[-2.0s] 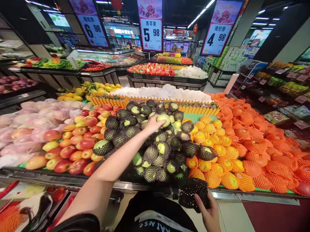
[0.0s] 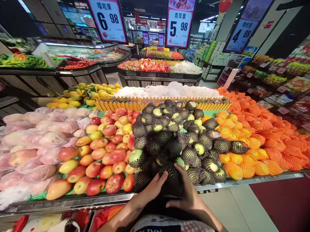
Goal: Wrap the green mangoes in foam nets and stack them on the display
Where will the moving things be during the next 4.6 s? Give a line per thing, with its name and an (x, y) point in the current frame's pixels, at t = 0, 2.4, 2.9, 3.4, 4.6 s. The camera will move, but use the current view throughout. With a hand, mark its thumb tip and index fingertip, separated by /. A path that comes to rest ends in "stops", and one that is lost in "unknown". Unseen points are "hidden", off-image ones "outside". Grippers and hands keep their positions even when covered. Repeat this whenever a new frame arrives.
green mango: (171, 180) (221, 151) (220, 142) hidden hidden
black foam net: (171, 180) (222, 151) (220, 142) hidden hidden
green mango: hidden (199, 120) (199, 120) hidden (196, 111)
left hand: (167, 171)/(171, 169) (185, 132)/(191, 129) (185, 121)/(186, 119) (164, 141)/(167, 135) (151, 148)/(151, 144)
right hand: (167, 206)/(175, 166) (218, 147)/(213, 148) (220, 142)/(217, 138) unknown

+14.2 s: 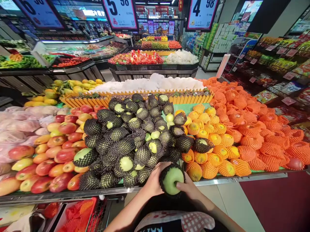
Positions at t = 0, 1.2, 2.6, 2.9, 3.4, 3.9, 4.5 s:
green mango: (172, 180) (156, 98) hidden hidden hidden hidden hidden
black foam net: (170, 179) (156, 97) hidden hidden hidden hidden hidden
green mango in black foam net: (203, 146) (202, 146) (197, 149) (198, 149) (198, 149) (199, 124) (166, 117)
green mango: (170, 118) (170, 118) (170, 118) (170, 118) (171, 119) (167, 115) (158, 111)
left hand: (171, 186)/(170, 164) (165, 106)/(159, 94) (147, 91)/(137, 90) (165, 98)/(162, 98) (175, 119)/(172, 113) (171, 118)/(170, 111) (160, 112)/(161, 109)
right hand: (175, 184)/(170, 174) (196, 140)/(199, 131) (199, 148)/(197, 136) (199, 147)/(197, 136) (199, 146)/(196, 135) (193, 122)/(198, 113) (164, 117)/(167, 110)

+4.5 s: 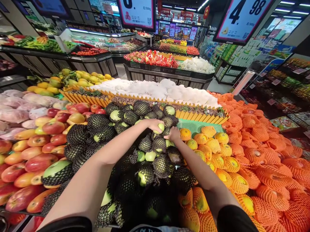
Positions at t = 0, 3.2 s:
green mango: (159, 128) outside
right hand: (165, 137)/(171, 129) outside

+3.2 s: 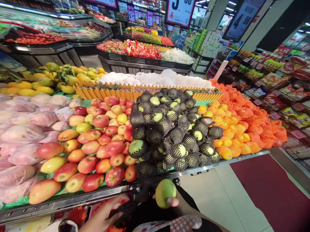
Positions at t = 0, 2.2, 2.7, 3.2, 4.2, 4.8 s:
green mango: (166, 193) (240, 170) (219, 161) (199, 170) (185, 174) (187, 176)
black foam net: hidden (238, 169) (222, 163) (199, 170) (181, 175) (187, 171)

